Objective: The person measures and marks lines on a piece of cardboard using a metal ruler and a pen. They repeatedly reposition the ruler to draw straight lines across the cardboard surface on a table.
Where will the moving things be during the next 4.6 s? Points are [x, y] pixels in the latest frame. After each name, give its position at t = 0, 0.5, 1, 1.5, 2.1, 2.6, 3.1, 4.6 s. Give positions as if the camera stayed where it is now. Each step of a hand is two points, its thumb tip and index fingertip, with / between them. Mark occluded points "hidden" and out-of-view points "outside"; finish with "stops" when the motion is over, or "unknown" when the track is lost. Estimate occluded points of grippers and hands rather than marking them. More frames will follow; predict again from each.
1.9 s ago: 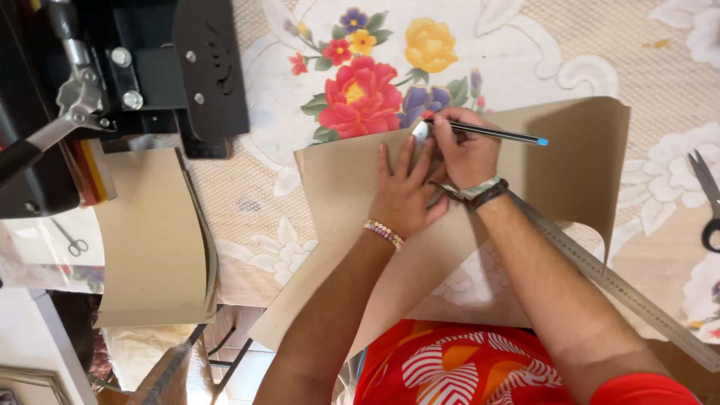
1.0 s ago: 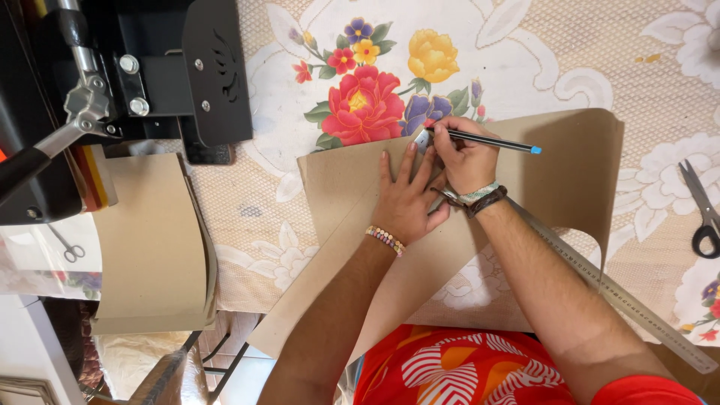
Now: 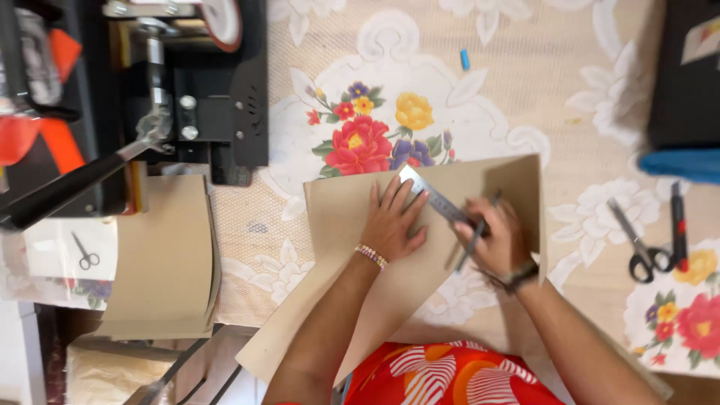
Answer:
long metal ruler: [512, 261] [505, 259] [520, 234] [577, 218] [582, 240] [465, 285] [386, 237] [426, 222]
black pen with blue end: [478, 232] [497, 242] [524, 219] [592, 218] [580, 235] [376, 276] [476, 266] [590, 242]
long rectangular cardboard strip: [354, 287] [358, 286] [351, 274] [367, 248] [405, 256] stops
left hand: [425, 228]/[430, 193] [249, 389]/[258, 383] [248, 376]/[239, 360] [240, 286]/[231, 268] [280, 253]/[275, 236] [283, 239]/[270, 228] [228, 215]/[217, 214] [327, 212]/[271, 206]
right hand: [456, 223]/[470, 209] [485, 253]/[492, 231] [518, 215]/[525, 209] [577, 197]/[595, 199] [561, 216]/[580, 215] [374, 263]/[375, 263] [461, 255]/[472, 256] [569, 243]/[589, 234]

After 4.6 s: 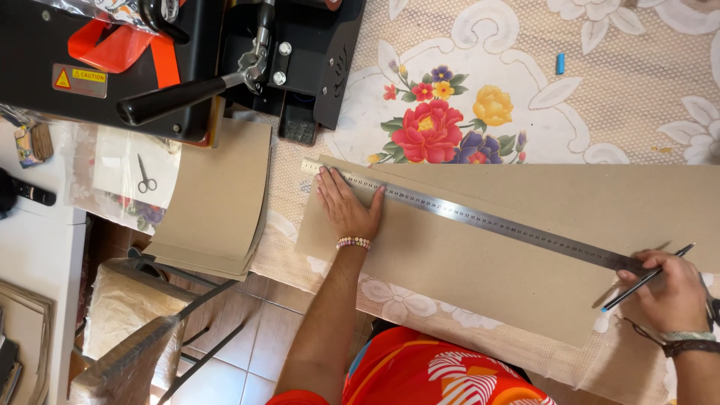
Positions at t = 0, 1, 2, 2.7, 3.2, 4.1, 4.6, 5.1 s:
black pen with blue end: [647, 278] [633, 283] [647, 272] [648, 272] [649, 272] [650, 271] [650, 267] [649, 265]
left hand: [383, 187]/[330, 169] [380, 187]/[334, 163] [404, 193]/[337, 164] stops
right hand: [623, 274]/[647, 269] [635, 266]/[657, 273] [621, 258]/[657, 266] [621, 256]/[658, 265] [623, 257]/[660, 266] [623, 255]/[664, 265] [623, 261]/[662, 256] [620, 260]/[660, 254]

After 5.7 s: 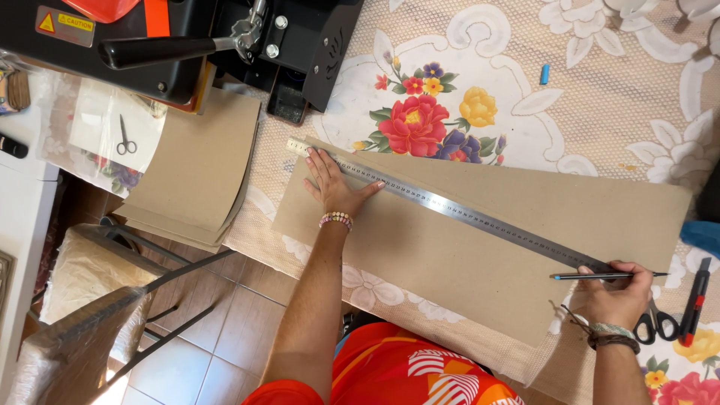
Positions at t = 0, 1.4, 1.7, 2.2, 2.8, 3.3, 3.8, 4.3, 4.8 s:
long metal ruler: [456, 210] [446, 204] [448, 206] [441, 203] [431, 200] stops
black pen with blue end: [608, 276] [604, 272] [610, 240] [328, 141] [317, 138] [317, 139] [340, 137] [382, 149] [448, 175]
left hand: [384, 185]/[317, 151] [414, 197]/[346, 160] [409, 197]/[343, 159] [393, 195]/[349, 164] [372, 189]/[349, 163] [370, 187]/[347, 162] [408, 198]/[341, 159] stops
right hand: [583, 268]/[617, 266] [580, 268]/[614, 264] [604, 229]/[601, 212] [321, 143]/[315, 134] [307, 139]/[305, 136] [306, 139]/[304, 138] [330, 138]/[327, 139] [369, 152]/[369, 150] [437, 177]/[436, 175]

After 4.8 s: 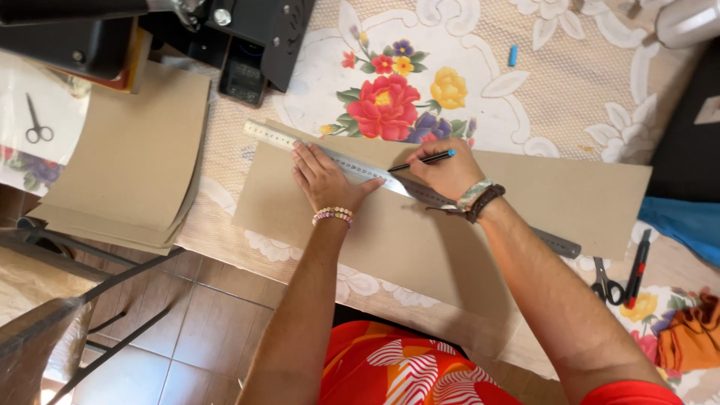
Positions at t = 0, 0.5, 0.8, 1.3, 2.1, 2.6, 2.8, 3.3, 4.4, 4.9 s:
black pen with blue end: [422, 161] [508, 198] [512, 203] [544, 218] [633, 255] [563, 271] [562, 273] [612, 259] [544, 226] [492, 254]
right hand: [411, 163]/[409, 161] [497, 203]/[495, 199] [491, 206]/[492, 199] [506, 215]/[505, 212] [589, 236]/[587, 234] [546, 245]/[566, 248] [547, 245]/[563, 251] [583, 234]/[573, 233] [516, 209]/[514, 209] [487, 234]/[491, 225]

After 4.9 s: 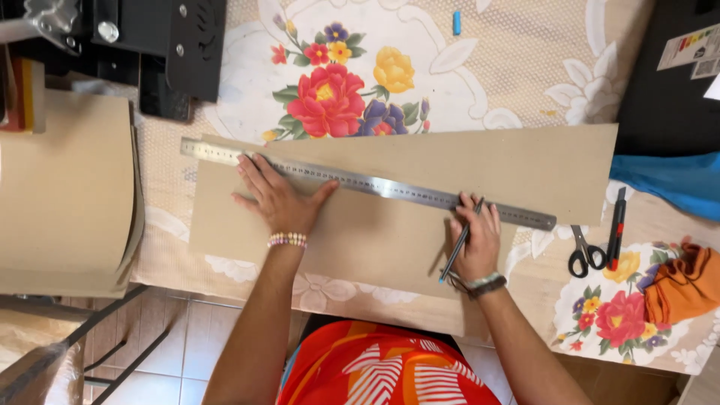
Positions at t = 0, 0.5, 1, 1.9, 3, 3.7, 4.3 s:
long metal ruler: [364, 183] [386, 193] [389, 194] [387, 195] [387, 190] stops
black pen with blue end: [461, 240] [476, 238] [473, 235] [543, 247] [539, 246] [538, 243] [420, 181]
left hand: [339, 184]/[256, 158] [286, 174]/[253, 154] [268, 166]/[211, 151] [270, 166]/[212, 152] [284, 168]/[215, 151] stops
right hand: [454, 219]/[457, 209] [462, 222]/[473, 215] [464, 219]/[466, 213] [529, 237]/[535, 219] [529, 227]/[534, 214] [529, 224]/[533, 208] [372, 169]/[376, 172]

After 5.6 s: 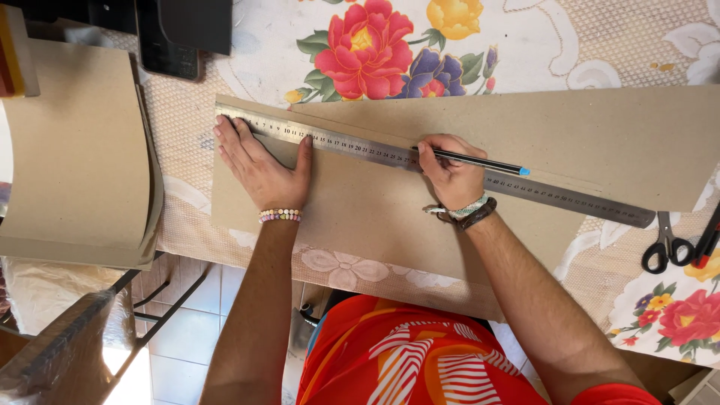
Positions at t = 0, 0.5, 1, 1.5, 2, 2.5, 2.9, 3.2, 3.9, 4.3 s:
long metal ruler: [425, 162] [427, 163] [435, 172] [456, 197] [540, 238] [580, 236] [586, 233] [584, 234] [576, 232] [575, 227]
black pen with blue end: [470, 160] [475, 161] [482, 209] [483, 219] [546, 261] [576, 249] stops
long rectangular cardboard strip: [389, 195] [389, 195] [394, 201] [410, 213] [362, 219] [362, 226] stops
left hand: [312, 138]/[237, 119] [311, 138]/[237, 118] [240, 172]/[203, 170] [240, 174]/[225, 174] [311, 189]/[303, 169] [392, 209]/[390, 179] [390, 209]/[391, 180] stops
right hand: [420, 142]/[422, 146] [424, 142]/[424, 145] [465, 189]/[472, 184] [474, 209]/[481, 210] [533, 253]/[544, 228] [567, 241]/[577, 213] [585, 241]/[587, 217] [582, 241]/[586, 218] [575, 241]/[589, 217] [574, 232]/[590, 221]

